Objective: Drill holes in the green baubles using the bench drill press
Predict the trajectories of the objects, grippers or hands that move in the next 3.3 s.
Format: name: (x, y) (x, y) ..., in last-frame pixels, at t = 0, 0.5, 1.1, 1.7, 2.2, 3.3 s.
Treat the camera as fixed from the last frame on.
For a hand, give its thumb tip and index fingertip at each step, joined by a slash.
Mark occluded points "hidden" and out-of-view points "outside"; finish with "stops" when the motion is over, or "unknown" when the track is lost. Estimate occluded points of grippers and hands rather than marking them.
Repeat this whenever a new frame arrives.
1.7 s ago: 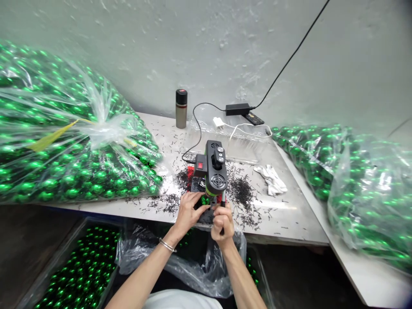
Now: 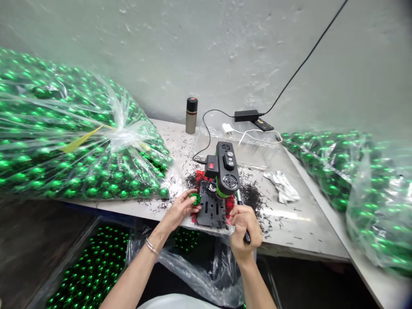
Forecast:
shiny green bauble: (195, 199) (210, 202) (213, 205) (213, 205) (214, 203) hidden
drill press lever with black grip: (245, 230) (244, 231) (243, 234) (236, 233) (246, 231) (247, 229)
left hand: (197, 197)/(197, 191) (212, 205)/(212, 196) (216, 209)/(214, 199) (216, 210)/(214, 199) (217, 209)/(215, 198) (185, 179)/(185, 173)
right hand: (239, 216)/(231, 227) (237, 217)/(231, 227) (236, 220)/(229, 226) (234, 227)/(225, 228) (239, 217)/(232, 226) (240, 214)/(232, 225)

